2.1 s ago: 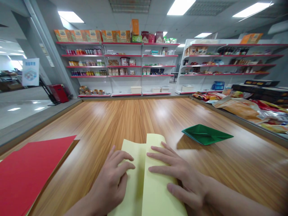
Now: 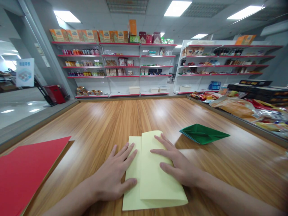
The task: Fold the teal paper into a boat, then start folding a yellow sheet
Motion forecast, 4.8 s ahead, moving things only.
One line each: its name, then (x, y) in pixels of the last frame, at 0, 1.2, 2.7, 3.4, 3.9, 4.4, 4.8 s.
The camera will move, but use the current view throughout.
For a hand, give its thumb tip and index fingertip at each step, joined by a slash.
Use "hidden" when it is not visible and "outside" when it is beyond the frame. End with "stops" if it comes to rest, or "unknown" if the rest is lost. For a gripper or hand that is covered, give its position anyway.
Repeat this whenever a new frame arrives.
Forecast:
left hand: (136, 180)/(139, 150) (132, 183)/(145, 163) (135, 191)/(145, 165) (135, 190)/(145, 166) (135, 190)/(145, 167) (137, 183)/(141, 161) (134, 184)/(142, 161)
right hand: (161, 166)/(152, 152) (166, 175)/(155, 167) (164, 181)/(152, 170) (162, 175)/(151, 166) (162, 176)/(152, 166) (158, 165)/(153, 152) (161, 173)/(151, 149)

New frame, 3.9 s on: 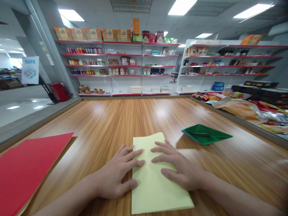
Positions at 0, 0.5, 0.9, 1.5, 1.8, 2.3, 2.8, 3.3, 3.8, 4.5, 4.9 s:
yellow paper sheet: (155, 172) (153, 164) (153, 164) (152, 164) (153, 164) (152, 164) (154, 170) (157, 173) (156, 172) (159, 176) (164, 175)
left hand: (137, 186)/(146, 164) (139, 180)/(143, 159) (136, 180)/(144, 159) (135, 180)/(142, 157) (135, 176)/(142, 159) (130, 156)/(131, 157) (132, 161)/(136, 156) (134, 165)/(142, 160) (133, 166)/(141, 161) (133, 169)/(142, 164) (133, 178)/(146, 173)
right hand: (163, 174)/(154, 164) (160, 163)/(154, 150) (163, 171)/(153, 147) (162, 172)/(152, 149) (164, 171)/(152, 150) (164, 172)/(152, 151) (161, 178)/(151, 157) (162, 174)/(153, 159) (161, 175)/(151, 159) (165, 175)/(153, 161) (173, 173)/(154, 162)

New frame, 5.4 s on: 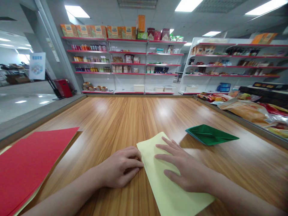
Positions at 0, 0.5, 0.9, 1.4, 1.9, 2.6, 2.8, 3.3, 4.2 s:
yellow paper sheet: (166, 170) (166, 171) (166, 171) (167, 171) (161, 176) (162, 175) (161, 175) (160, 172) (158, 165)
left hand: (138, 170)/(149, 170) (138, 169)/(147, 170) (138, 169)/(143, 170) (139, 168)/(144, 169) (143, 169)/(142, 160) (141, 172)/(147, 156) (141, 172)/(146, 157) (141, 172)/(145, 155) (139, 174)/(145, 151)
right hand: (168, 173)/(156, 160) (168, 173)/(155, 160) (168, 174)/(154, 160) (167, 175)/(154, 161) (161, 182)/(154, 164) (162, 185)/(151, 165) (166, 192)/(150, 174) (166, 190)/(151, 179) (163, 192)/(147, 176)

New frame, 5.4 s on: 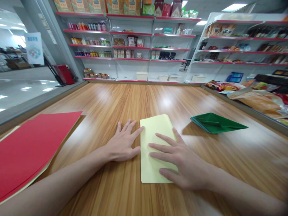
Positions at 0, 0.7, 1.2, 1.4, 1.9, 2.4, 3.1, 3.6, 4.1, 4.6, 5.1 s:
yellow paper sheet: (159, 148) (158, 147) (162, 152) (168, 157) (166, 160) (166, 161) (165, 160) (167, 156) stops
left hand: (141, 148)/(144, 127) (141, 148)/(141, 124) (147, 156)/(149, 133) (149, 159)/(151, 139) (142, 147)/(135, 124) (144, 145)/(136, 123) (143, 144)/(138, 124) (146, 148)/(144, 150) (146, 149)/(148, 152) stops
right hand: (165, 171)/(150, 157) (163, 170)/(149, 154) (166, 169)/(153, 149) (168, 176)/(154, 147) (167, 182)/(152, 150) (166, 181)/(151, 149) (164, 179)/(151, 149) (160, 170)/(153, 143) stops

